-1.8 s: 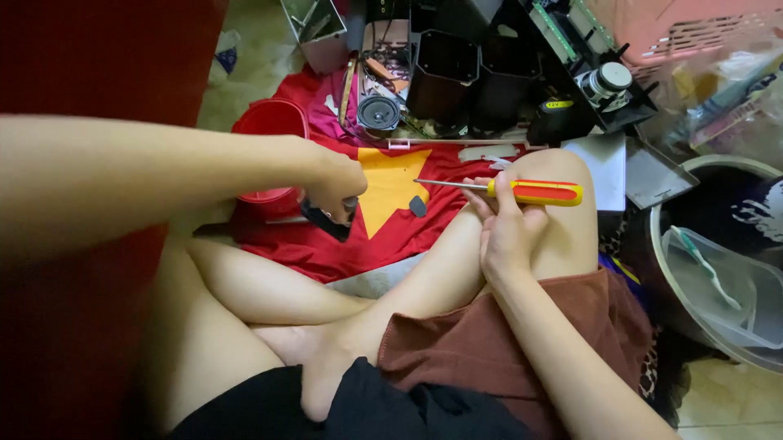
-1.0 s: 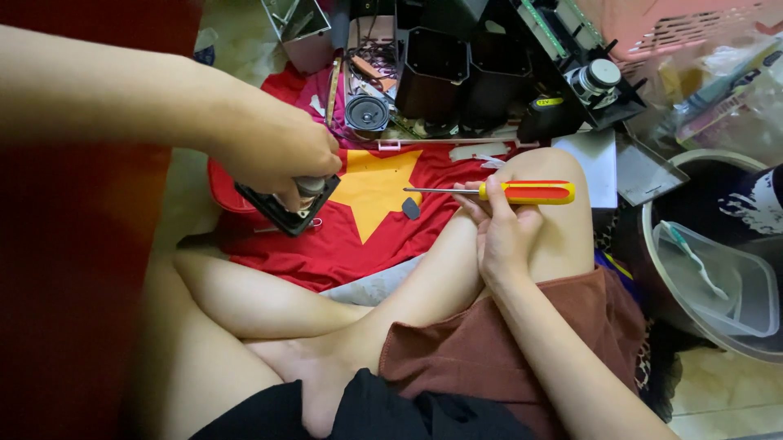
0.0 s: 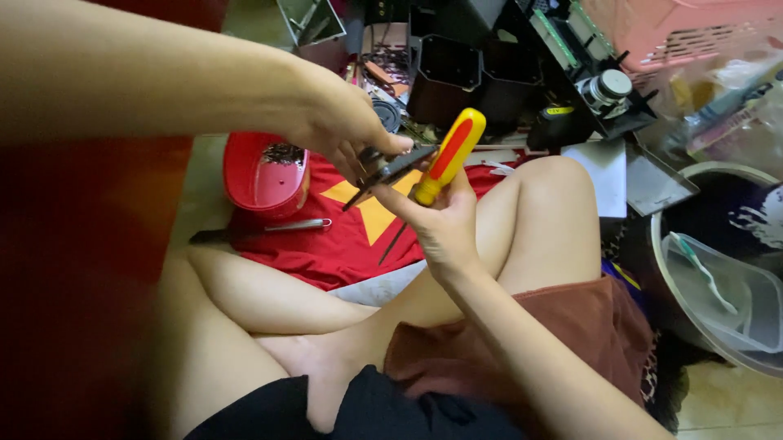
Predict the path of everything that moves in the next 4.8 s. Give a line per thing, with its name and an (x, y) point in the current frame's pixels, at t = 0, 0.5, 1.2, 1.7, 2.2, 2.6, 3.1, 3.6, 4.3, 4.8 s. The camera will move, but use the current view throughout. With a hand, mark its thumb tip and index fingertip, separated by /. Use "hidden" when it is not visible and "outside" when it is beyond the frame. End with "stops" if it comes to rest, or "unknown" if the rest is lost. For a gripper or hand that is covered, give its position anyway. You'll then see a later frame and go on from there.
yellow and red screwdriver: (434, 181) (394, 170) (436, 166) (403, 159) (484, 158) (468, 178) (406, 194) (475, 165) (443, 173) (428, 179)
black speaker faceplate with round hole: (390, 175) (374, 163) (411, 163) (386, 157) (447, 159) (445, 147) (398, 152) (447, 151) (423, 151) (404, 156)
small speaker driver with silver magnet: (376, 160) (356, 154) (391, 158) (366, 154) (430, 159) (424, 147) (379, 149) (426, 147) (400, 153) (380, 159)
left hand: (406, 148)/(384, 169) (394, 129)/(381, 159) (418, 132)/(403, 158) (389, 130)/(380, 153) (451, 136)/(435, 166) (443, 126)/(419, 151) (393, 128)/(380, 150) (439, 134)/(418, 159) (412, 138)/(395, 157) (389, 141)/(376, 169)
right hand: (386, 196)/(413, 160) (343, 187)/(388, 140) (383, 182)/(425, 143) (357, 182)/(396, 136) (422, 188)/(475, 128) (413, 180)/(470, 109) (365, 186)/(418, 112) (424, 163)/(474, 101) (396, 176)/(441, 101) (373, 186)/(418, 106)

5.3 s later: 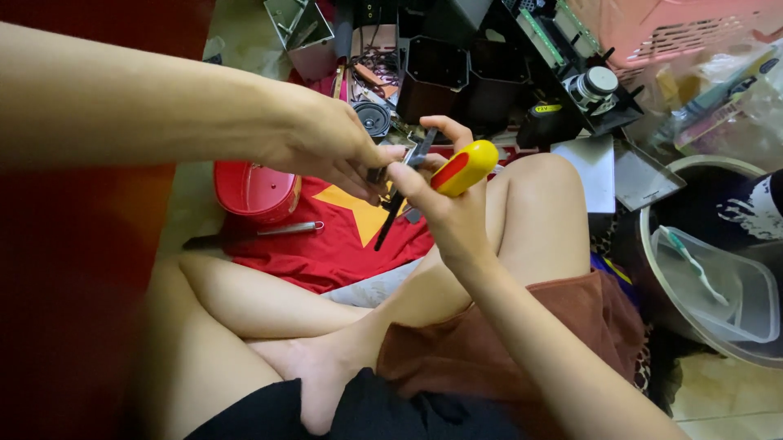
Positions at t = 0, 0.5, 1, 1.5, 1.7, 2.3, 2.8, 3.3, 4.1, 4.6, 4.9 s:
yellow and red screwdriver: (445, 182) (515, 189) (497, 200) (483, 200) (464, 187) (347, 174) (348, 185) stops
black speaker faceplate with round hole: (403, 189) (475, 206) (474, 214) (411, 223) (347, 231) (305, 213) (389, 215) (380, 235) (323, 233) (489, 234) (530, 280)
small speaker driver with silver magnet: (382, 175) (383, 187) (363, 241) (343, 235) stops
brown towel: (509, 352) (509, 352) (509, 352) (509, 352) (509, 352) (509, 352) (509, 352) (506, 350) (459, 300) (428, 321) (428, 321)
white and teal toothbrush: (695, 265) (695, 265) (695, 265) (695, 265) (695, 265) (695, 265) (695, 265) (695, 265) (695, 265) (695, 265) (685, 237)
left hand: (399, 160)/(382, 186) (387, 182)/(372, 196) (350, 240)/(350, 233) (389, 234)/(394, 234) (324, 244)/(336, 239) (305, 236)/(301, 220) (376, 236)/(390, 217) (363, 255)/(390, 243) (309, 248)/(322, 250) (465, 249)/(468, 210) (508, 281)/(498, 257)
right hand: (401, 179)/(427, 123) (520, 167)/(493, 149) (516, 167)/(467, 158) (476, 169)/(449, 172) (463, 147)/(432, 167) (340, 171)/(343, 167) (622, 192)/(623, 189) (484, 341)/(477, 331) (425, 212)/(424, 189) (685, 204)/(681, 195) (685, 251)/(695, 234)

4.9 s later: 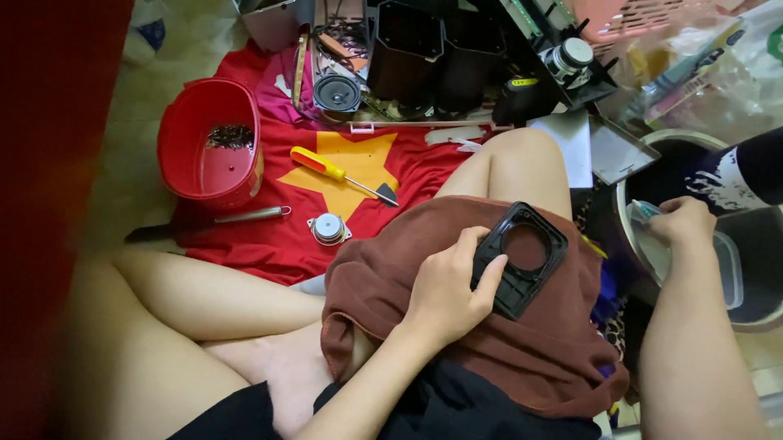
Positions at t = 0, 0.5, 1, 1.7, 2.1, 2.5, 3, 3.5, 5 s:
black speaker faceplate with round hole: (520, 260) (511, 258) (403, 250) (322, 244) (328, 260) (340, 266) (347, 262) (340, 262) (349, 267)
white and teal toothbrush: (653, 215) (678, 198) (574, 202) (341, 211) (352, 239) (357, 252) (358, 234) (371, 231) (381, 193)
left hand: (498, 263)/(487, 238) (490, 261)/(481, 239) (383, 259)/(376, 234) (284, 271)/(295, 238) (290, 261)/(307, 248) (302, 267)/(324, 254) (309, 271)/(326, 257) (304, 268)/(322, 256) (312, 272)/(327, 258)
right hand: (652, 228)/(661, 212) (701, 178)/(698, 175) unknown

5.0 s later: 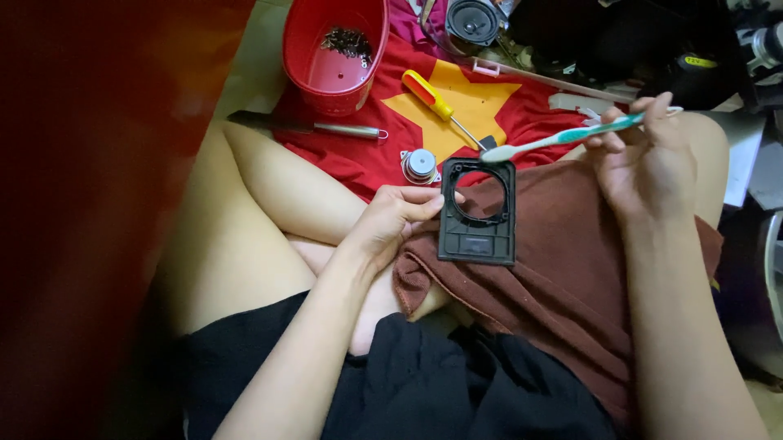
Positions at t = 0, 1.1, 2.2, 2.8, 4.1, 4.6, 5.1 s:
white and teal toothbrush: (575, 134) (559, 139) (558, 147) (540, 131) (536, 181) (560, 178) (566, 179)
right hand: (676, 96)/(645, 108) (651, 97)/(622, 115) (628, 104)/(619, 117) (643, 95)/(609, 120) (612, 102)/(582, 134) (641, 94)/(605, 128) (644, 93)/(605, 123)

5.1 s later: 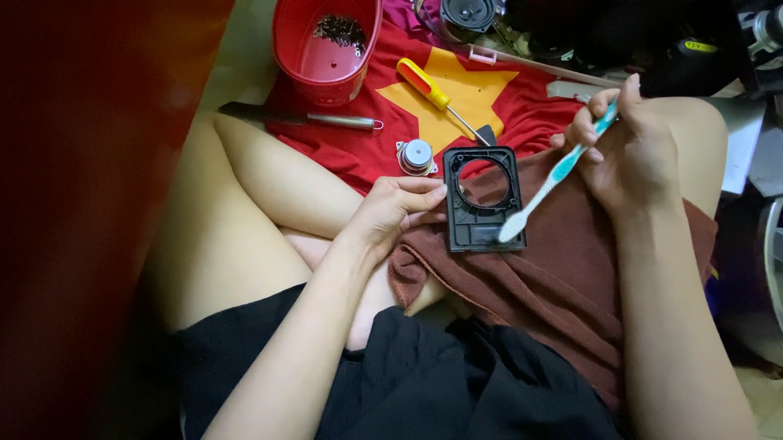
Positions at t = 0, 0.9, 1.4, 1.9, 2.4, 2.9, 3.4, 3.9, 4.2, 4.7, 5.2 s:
black speaker faceplate with round hole: (485, 200) (491, 213) (491, 223) (476, 249) (487, 295) (498, 287) (498, 287) (498, 287) (523, 291) (503, 257) (460, 243)
brown towel: (548, 259) (548, 259) (548, 259) (548, 259) (548, 259) (567, 255) (554, 253) (558, 255) (562, 256) (559, 253) (558, 250)
white and teal toothbrush: (564, 166) (537, 156) (562, 186) (540, 199) (597, 161) (581, 147) (540, 165) (545, 165) (565, 165) (586, 130) (541, 131)
left hand: (440, 193)/(450, 187) (451, 196)/(452, 189) (449, 196)/(453, 187) (436, 216)/(438, 203) (445, 252)/(456, 238) (436, 213)/(425, 223) (435, 233)/(446, 229) (466, 252)/(436, 240) (477, 255)/(457, 265) (449, 226)/(458, 212) (434, 198)/(490, 209)
right hand: (645, 76)/(605, 107) (622, 74)/(589, 105) (653, 73)/(608, 106) (607, 80)/(575, 120) (685, 68)/(653, 96) (678, 71)/(646, 91) (607, 83)/(583, 99) (619, 82)/(590, 104) (648, 76)/(614, 99) (682, 72)/(649, 88) (652, 90)/(608, 103)

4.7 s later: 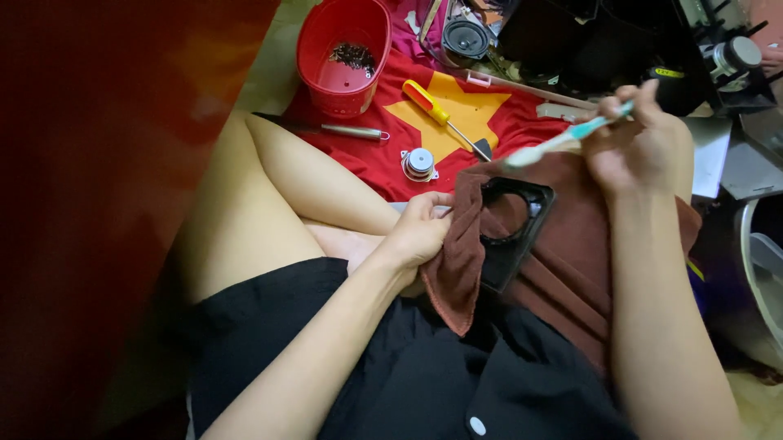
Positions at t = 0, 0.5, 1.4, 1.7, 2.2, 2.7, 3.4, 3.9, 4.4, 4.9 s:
black speaker faceplate with round hole: (509, 233) (470, 225) (441, 227) (435, 226) (435, 226) (437, 224) (441, 224) (441, 227) (443, 226) (454, 230)
white and teal toothbrush: (579, 131) (541, 128) (496, 176) (483, 189) (485, 218) (484, 207) (518, 174) (529, 154) (539, 135) (526, 135)
left hand: (459, 215)/(465, 205) (444, 193)/(495, 202) (387, 235)/(424, 242) (382, 246)/(418, 252) (384, 248)/(419, 252) (385, 251)/(420, 254) (433, 201)/(477, 199) (435, 199)/(470, 192) (439, 198)/(470, 189) (432, 183)/(480, 190)
right hand: (658, 81)/(631, 94) (633, 92)/(597, 103) (575, 117)/(545, 124) (548, 121)/(521, 135) (527, 140)/(503, 158) (531, 136)/(507, 150) (566, 111)/(551, 126) (591, 91)/(566, 113) (606, 85)/(577, 106) (606, 86)/(574, 102)

